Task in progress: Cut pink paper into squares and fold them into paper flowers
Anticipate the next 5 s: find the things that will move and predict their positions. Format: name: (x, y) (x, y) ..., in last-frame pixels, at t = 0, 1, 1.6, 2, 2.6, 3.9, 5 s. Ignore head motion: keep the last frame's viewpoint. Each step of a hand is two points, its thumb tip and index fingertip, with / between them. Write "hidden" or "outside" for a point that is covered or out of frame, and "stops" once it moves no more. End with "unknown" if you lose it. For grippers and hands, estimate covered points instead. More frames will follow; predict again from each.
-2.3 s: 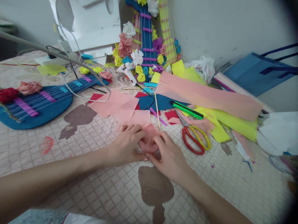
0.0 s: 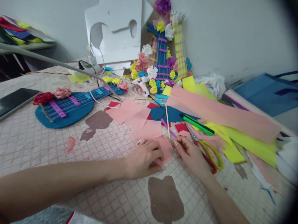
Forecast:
pink paper square folded into a strip: (164, 149) (160, 151) (160, 151) (164, 145) (159, 147) stops
left hand: (162, 170)/(162, 163) (151, 142)/(155, 143) (148, 139)/(153, 139) (159, 161)/(156, 150) (147, 151)/(148, 152) (151, 151)/(148, 151) (150, 150)/(147, 150)
right hand: (175, 142)/(174, 145) (170, 145)/(169, 141) (175, 151)/(170, 149) (173, 154)/(171, 158) (169, 160)/(167, 161) (168, 155)/(167, 158) (167, 154)/(168, 158)

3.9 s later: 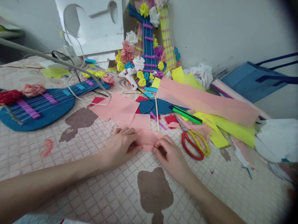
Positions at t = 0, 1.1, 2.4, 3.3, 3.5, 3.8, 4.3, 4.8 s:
left hand: (139, 146)/(137, 147) (139, 145)/(136, 146) (139, 145)/(136, 145) (136, 144)/(141, 146) (138, 144)/(141, 144) (140, 144)/(140, 142) (141, 143)/(142, 142) (134, 130)/(135, 128)
right hand: (157, 149)/(156, 152) (156, 147)/(157, 151) (158, 149)/(158, 151) (159, 148)/(154, 148) (157, 147)/(151, 146) (155, 146)/(153, 145) (155, 147)/(156, 145) (170, 135)/(168, 136)

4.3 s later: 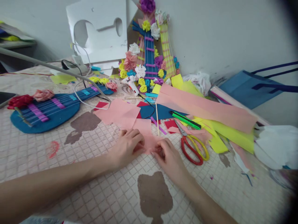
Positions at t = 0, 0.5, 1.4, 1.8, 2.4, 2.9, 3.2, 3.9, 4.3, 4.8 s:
pink paper square folded into a strip: (150, 144) (147, 145) (147, 146) (148, 146) (150, 144) (154, 150) (153, 149) (150, 158) stops
left hand: (142, 147)/(142, 146) (135, 134)/(136, 132) (136, 142)/(141, 136) (152, 142)/(152, 139) (150, 135)/(145, 136) (147, 143)/(144, 139) (146, 142)/(144, 141) (134, 153)/(143, 155) (138, 156)/(139, 161) (139, 160)/(139, 163)
right hand: (155, 151)/(156, 149) (170, 140)/(168, 140) (159, 146)/(160, 148) (160, 144)/(157, 140) (158, 144)/(158, 138) (167, 141)/(163, 139) (157, 162)/(163, 161) (162, 163)/(156, 162) (161, 165)/(156, 166) (159, 167)/(156, 169)

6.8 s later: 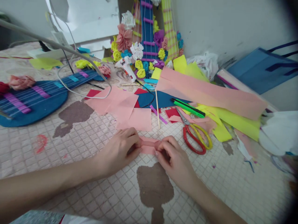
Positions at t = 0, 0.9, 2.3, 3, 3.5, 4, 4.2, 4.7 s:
left hand: (138, 147)/(137, 150) (138, 147)/(143, 150) (141, 149)/(145, 151) (145, 148)/(146, 145) (143, 140)/(144, 142) (140, 136)/(141, 138) stops
right hand: (160, 151)/(158, 154) (160, 153)/(155, 152) (159, 154)/(152, 152) (159, 148)/(155, 150) (160, 142)/(160, 146) (158, 141)/(161, 144) (157, 141)/(161, 144) (158, 141)/(160, 142)

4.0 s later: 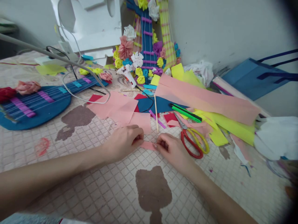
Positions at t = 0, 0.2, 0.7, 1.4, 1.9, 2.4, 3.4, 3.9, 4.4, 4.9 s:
pink paper square folded into a strip: (148, 146) (148, 145) (148, 145) (147, 144) (147, 144) (149, 141) (148, 144) (149, 142) (148, 138) (152, 136)
left hand: (139, 140)/(140, 142) (138, 140)/(139, 142) (138, 140)/(139, 142) (149, 143)/(146, 146) (149, 144)/(147, 146) (144, 137)/(140, 140) (147, 142)/(145, 144) (144, 137)/(143, 138) (151, 143)/(148, 141) (142, 129)/(145, 134)
right hand: (157, 145)/(160, 148) (156, 144)/(160, 148) (157, 145)/(158, 146) (154, 148)/(155, 143) (151, 146)/(149, 150) (163, 137)/(156, 140) (152, 149)/(153, 145) (157, 144)/(156, 148) (159, 141)/(160, 146) (161, 140)/(162, 143)

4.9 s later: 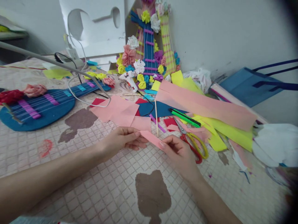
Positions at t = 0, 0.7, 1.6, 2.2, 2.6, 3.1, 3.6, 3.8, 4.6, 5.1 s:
pink paper square folded into a strip: (152, 139) (153, 151) (147, 147) (151, 144) (168, 128) (186, 128) (181, 128) (179, 128) (184, 129) (184, 129)
red and yellow scissors: (189, 141) (189, 141) (189, 141) (189, 141) (189, 141) (190, 141) (205, 136) (196, 136) (189, 139) (189, 139)
flat pink paper square: (140, 124) (140, 124) (140, 124) (140, 124) (140, 124) (140, 124) (140, 124) (140, 124) (140, 124) (128, 120)
left hand: (143, 133)/(146, 138) (147, 143)/(147, 149) (148, 151)/(145, 150) (146, 140)/(142, 144) (157, 126)/(153, 129) (171, 125)/(172, 127) (170, 127)/(170, 126) (171, 127)/(171, 126) (129, 118)/(129, 121) (118, 118)/(121, 118)
right hand: (161, 143)/(162, 147) (150, 151)/(153, 154) (156, 149)/(154, 152) (161, 147)/(158, 149) (188, 141)/(189, 140) (188, 144)/(195, 141) (203, 139)/(213, 138) (195, 140)/(203, 138) (170, 140)/(169, 139) (138, 137)/(134, 138)

